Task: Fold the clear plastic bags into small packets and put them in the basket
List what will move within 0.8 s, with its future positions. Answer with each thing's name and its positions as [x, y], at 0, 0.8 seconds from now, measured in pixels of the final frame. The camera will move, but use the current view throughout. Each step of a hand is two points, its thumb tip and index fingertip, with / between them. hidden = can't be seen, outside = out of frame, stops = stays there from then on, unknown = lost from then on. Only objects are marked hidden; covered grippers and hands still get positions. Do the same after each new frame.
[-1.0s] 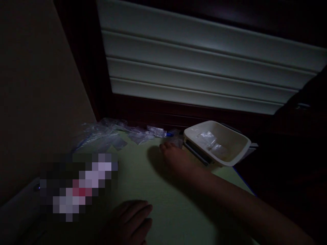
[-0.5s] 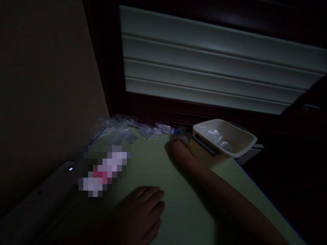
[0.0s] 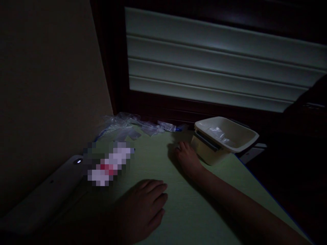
clear plastic bag: [178, 148] [160, 185]
left hand: [164, 210]/[169, 201] [161, 196]/[162, 176]
right hand: [174, 157]/[174, 151] [168, 177]/[170, 184]

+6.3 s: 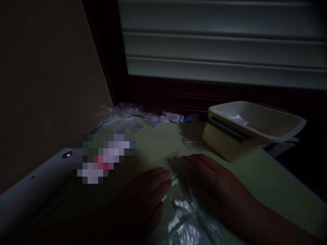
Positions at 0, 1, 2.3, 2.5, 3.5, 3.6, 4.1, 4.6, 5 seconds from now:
clear plastic bag: [183, 208] [178, 200] [177, 214] [186, 212] [195, 197] stops
left hand: [159, 202]/[174, 184] [158, 207]/[168, 181] [159, 207]/[161, 172] [159, 206]/[159, 172] [163, 216]/[167, 180] [159, 208]/[165, 179] [154, 195]/[163, 175] [163, 214]/[168, 182] [162, 205]/[168, 183]
right hand: [189, 174]/[178, 164] [210, 229]/[198, 215] [195, 194]/[185, 165] [164, 194]/[156, 167] outside/[157, 239] outside/[147, 243] outside [177, 203]/[173, 210] [182, 197]/[172, 181]

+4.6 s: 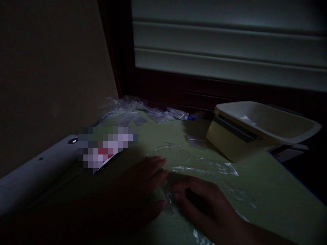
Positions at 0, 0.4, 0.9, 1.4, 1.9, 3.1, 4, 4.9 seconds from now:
left hand: [161, 203]/[168, 175] [160, 196]/[169, 176] [158, 187]/[166, 179] [156, 196]/[168, 180] [157, 193]/[168, 184] [164, 206]/[163, 210] [168, 208]/[168, 207] [168, 208]/[170, 207]
right hand: [177, 194]/[172, 201] [181, 189]/[173, 173] [183, 212]/[171, 211] [178, 198]/[169, 190] [178, 208]/[166, 208] [182, 236]/[175, 242] [200, 220]/[188, 232] [192, 229]/[168, 196]

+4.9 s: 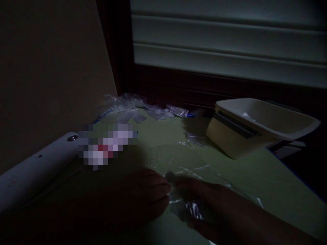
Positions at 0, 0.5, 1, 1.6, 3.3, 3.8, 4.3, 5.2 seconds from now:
clear plastic bag: [194, 186] [190, 187] [188, 187] [188, 187] [193, 187] [194, 188] [190, 186] [189, 192]
left hand: [168, 204]/[170, 203] [168, 204]/[171, 204] [168, 205]/[175, 204] [170, 206]/[173, 204] [165, 200]/[171, 199] [170, 241]/[168, 215] [168, 244]/[166, 221] outside/[166, 225]
right hand: [192, 223]/[168, 192] [196, 189]/[181, 182] [197, 176]/[192, 175] [208, 174]/[198, 172] unknown

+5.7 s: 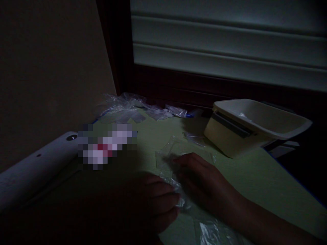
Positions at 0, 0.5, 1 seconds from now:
clear plastic bag: [189, 191] [187, 191] [184, 186]
left hand: [175, 244]/[179, 215] [171, 242]/[170, 211] [165, 227]/[162, 212]
right hand: [182, 174]/[171, 171] [181, 183]/[178, 190] [175, 193]/[167, 194]

